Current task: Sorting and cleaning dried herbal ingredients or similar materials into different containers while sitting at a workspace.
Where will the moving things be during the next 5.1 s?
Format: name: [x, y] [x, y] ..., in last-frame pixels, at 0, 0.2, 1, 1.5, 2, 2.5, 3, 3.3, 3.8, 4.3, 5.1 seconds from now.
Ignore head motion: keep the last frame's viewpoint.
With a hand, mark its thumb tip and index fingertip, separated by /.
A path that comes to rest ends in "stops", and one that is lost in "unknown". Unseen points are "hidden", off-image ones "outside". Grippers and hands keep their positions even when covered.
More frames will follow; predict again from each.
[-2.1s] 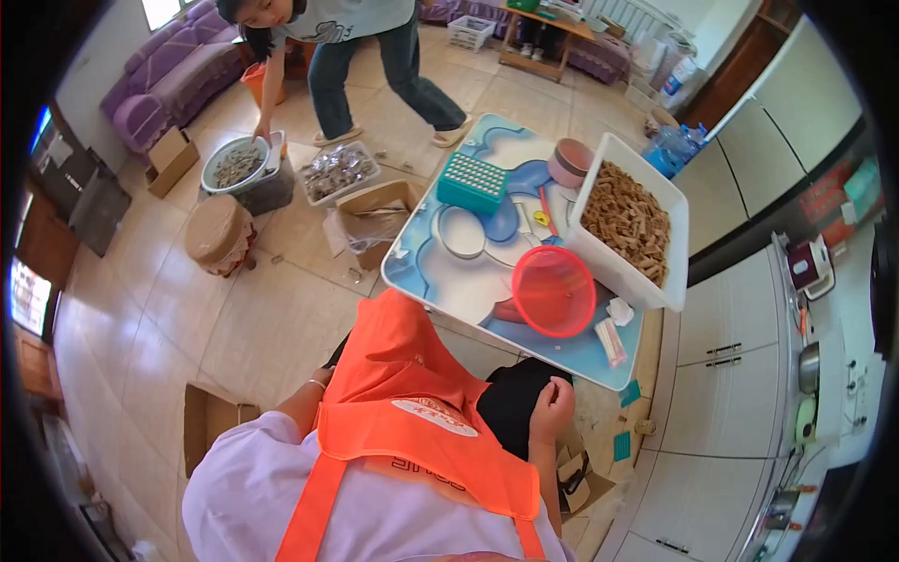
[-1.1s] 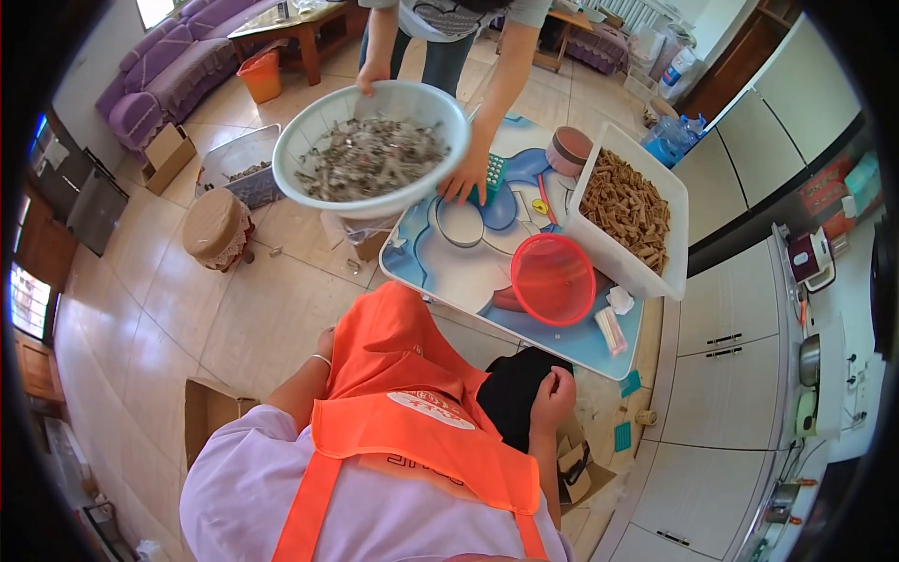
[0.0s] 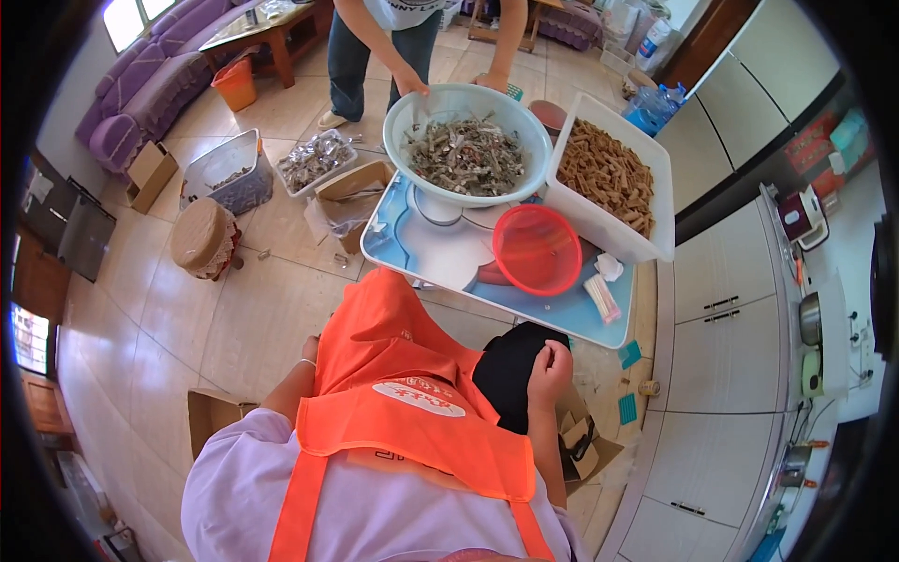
left hand: [327, 336]/[318, 340] [319, 324]/[314, 327] [271, 339]/[268, 346] [286, 343]/[272, 341] [304, 422]/[296, 416] [240, 249]/[227, 223] [266, 204]/[259, 200] [282, 201]/[271, 189] [399, 174]/[408, 165] [415, 207]/[426, 198] [429, 212]/[441, 186]
right hand: [547, 348]/[550, 343] [553, 356]/[556, 350] [557, 373]/[561, 366] [538, 391]/[559, 367] [508, 453]/[503, 451] [558, 412]/[556, 410] [534, 457]/[538, 452] [561, 456]/[560, 445] [561, 297]/[564, 284] outside [530, 315]/[536, 272]

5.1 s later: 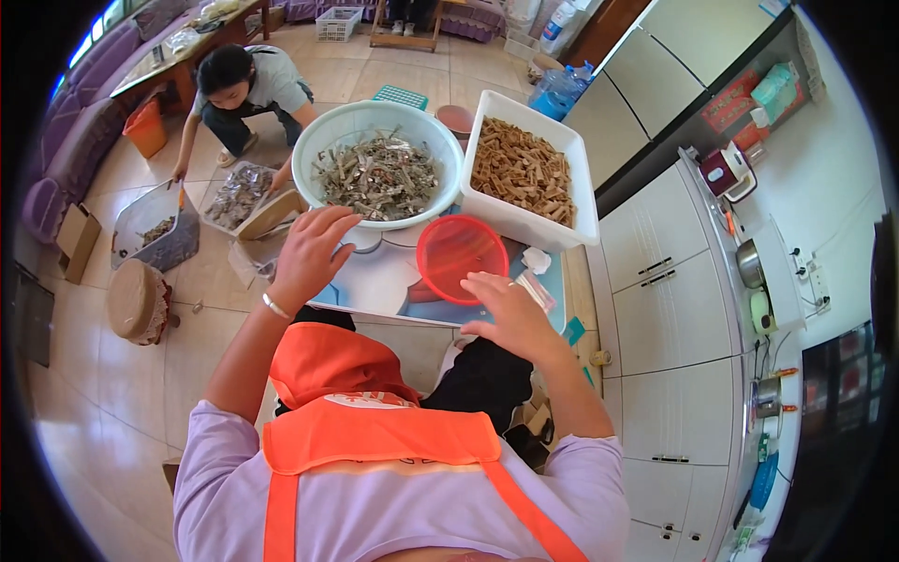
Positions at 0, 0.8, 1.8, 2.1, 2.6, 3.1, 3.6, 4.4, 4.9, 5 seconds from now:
teal perforated plastic tray: [400, 97] [400, 97] [403, 108] [402, 105] [415, 97] [503, 269] [501, 269] [480, 257] [472, 255] [472, 255]
left hand: [349, 246]/[357, 219] [361, 138]/[361, 123] [387, 123]/[417, 96] [386, 116]/[414, 94] [396, 105]/[434, 82] [467, 270]/[499, 235] [486, 307]/[479, 243] [482, 296]/[463, 234] [470, 292]/[462, 230] [471, 292]/[464, 227]
right hand: [468, 330]/[465, 288] [471, 343]/[476, 327] [491, 373]/[493, 369] [490, 372]/[493, 368] [491, 367]/[493, 365] [539, 268]/[517, 256] [507, 257]/[517, 236] [477, 248]/[488, 221] [483, 245]/[487, 225] [484, 243]/[487, 226]

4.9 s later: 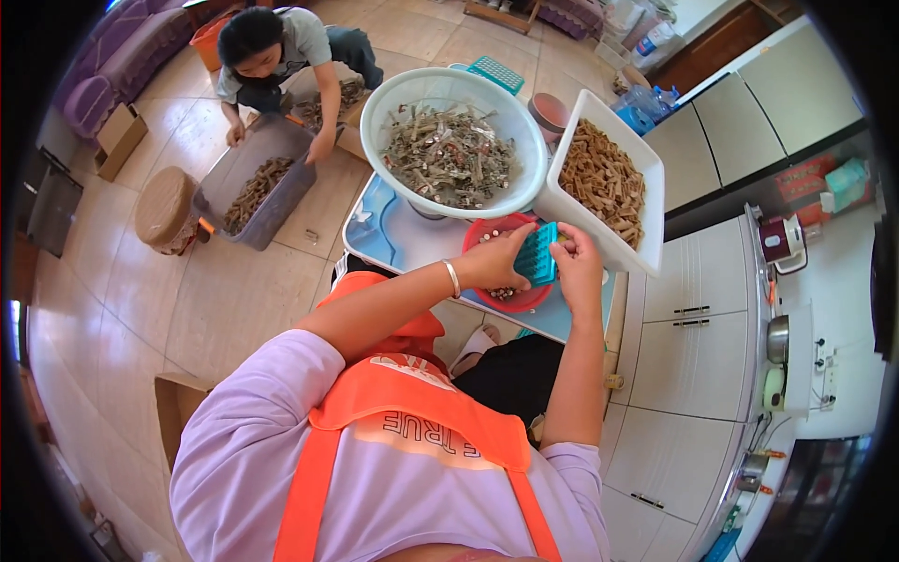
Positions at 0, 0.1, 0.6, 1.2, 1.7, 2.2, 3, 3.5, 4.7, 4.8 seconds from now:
teal perforated plastic tray: [537, 253] [536, 253] [540, 246] [517, 268] [561, 316] [589, 452] stops
gray translucent bin with orange latches: [256, 183] [256, 183] [256, 183] [256, 183] [256, 183] [245, 232] [286, 244] [294, 239] stops
left hand: [524, 289]/[532, 225] [526, 289]/[536, 222] [527, 275]/[536, 202] [512, 288]/[557, 250] [481, 279]/[498, 249] [287, 254]/[276, 235] [307, 304]/[309, 298] [359, 216]/[362, 201] [330, 215]/[333, 206] [348, 217]/[353, 207]
right hand: [551, 246]/[559, 227] [553, 244]/[559, 228] [576, 246]/[584, 230] [547, 294]/[560, 290] [608, 349]/[604, 346] [584, 384]/[582, 383] [564, 371]/[567, 366] [491, 310]/[501, 291] [499, 374]/[493, 361] [520, 387]/[514, 375]

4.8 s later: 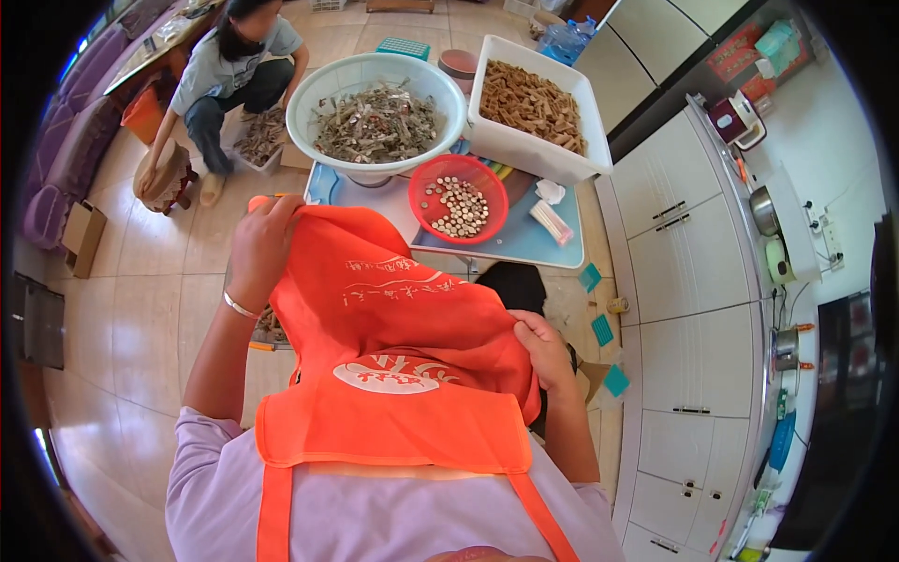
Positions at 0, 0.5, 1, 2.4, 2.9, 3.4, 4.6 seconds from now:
pink round cup: [458, 67] [458, 67] [458, 67] [462, 66] [438, 69] [446, 62] [553, 219]
left hand: [297, 211]/[299, 202] [363, 276]/[381, 257] [334, 274]/[330, 272] [363, 230]/[366, 225] [361, 227]/[365, 221] [362, 224]/[364, 222] [409, 248]/[410, 236]
right hand: [514, 324]/[504, 316] [525, 351]/[523, 345] [523, 290]/[527, 290] [465, 86]/[466, 86] [485, 60]/[482, 53] [466, 72]/[462, 75] [569, 262]/[567, 253]

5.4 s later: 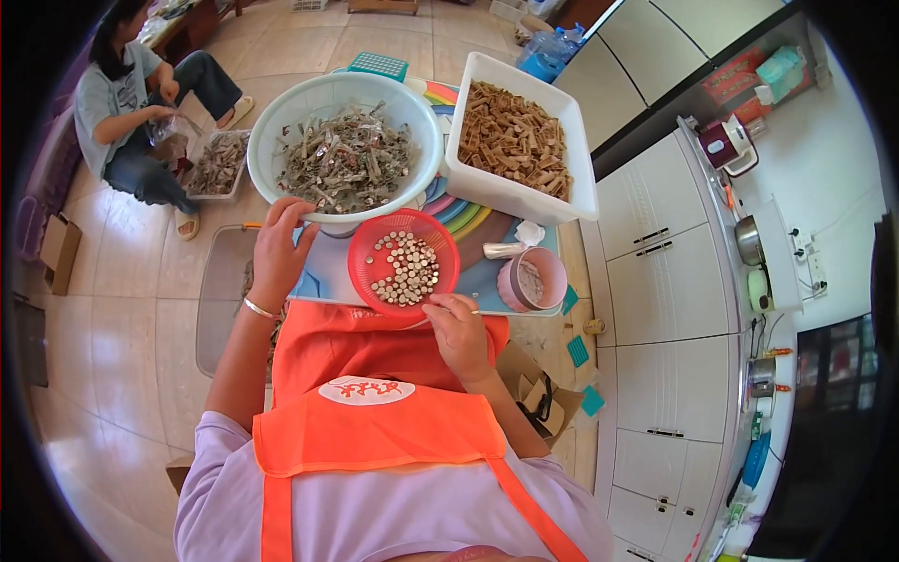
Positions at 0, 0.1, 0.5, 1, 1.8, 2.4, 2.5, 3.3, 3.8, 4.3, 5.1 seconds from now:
small brown plastic shell: hidden hidden hidden [497, 198] [346, 293] [341, 326] [341, 331] [337, 367] [377, 290] [414, 314] [401, 313]
small clear strip with metal parts: hidden hidden hidden hidden hidden hidden [344, 138] [390, 84] [416, 289] [424, 316] [415, 312]
left hand: [313, 227]/[311, 208] [310, 226]/[307, 210] [315, 241]/[310, 217] [330, 278]/[329, 263] [333, 284]/[358, 280] [346, 342]/[361, 336] [352, 365]/[363, 357] [343, 368]/[355, 360] [376, 299]/[386, 275] [413, 327]/[420, 300] [406, 325]/[406, 306]
right hand: [435, 316]/[430, 306] [433, 319]/[426, 308] [483, 210]/[499, 187] [493, 196]/[505, 204] [467, 188]/[459, 175] [355, 153]/[351, 153] [345, 151]/[341, 147] [403, 67]/[402, 65] [424, 285]/[421, 277] [433, 313]/[431, 306] [426, 323]/[424, 308]

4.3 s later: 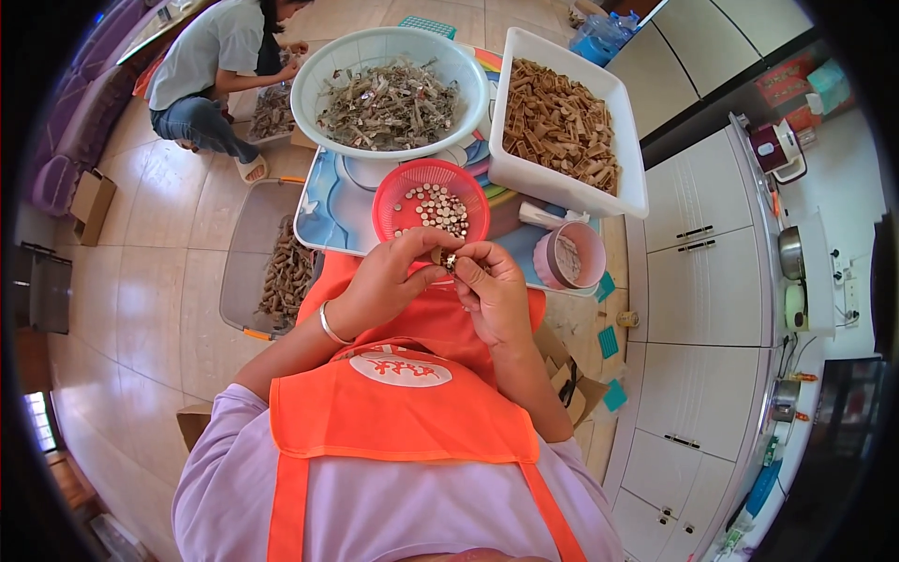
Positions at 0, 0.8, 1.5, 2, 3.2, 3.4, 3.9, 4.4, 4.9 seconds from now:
small brown plastic shell: [442, 257] [429, 257] [432, 259] [435, 263] [434, 277] [432, 271] [434, 273] [423, 269] [391, 265]
small clear strip with metal parts: [452, 261] [444, 258] [437, 263] [439, 267] [437, 278] [436, 274] [438, 275] [426, 272] [392, 266]
left hand: [439, 272]/[450, 243] [433, 271]/[435, 250] [429, 269]/[439, 246] [429, 270]/[443, 246] [432, 286]/[440, 266] [423, 273]/[433, 259] [421, 272]/[434, 257] [411, 268]/[422, 253] [381, 256]/[397, 239]
right hand: [463, 259]/[462, 252] [454, 270]/[454, 255] [448, 274]/[448, 260] [447, 276]/[448, 267] [444, 288]/[443, 280] [448, 291]/[450, 279] [457, 289]/[461, 283] [440, 299]/[436, 284] [411, 282]/[413, 262]

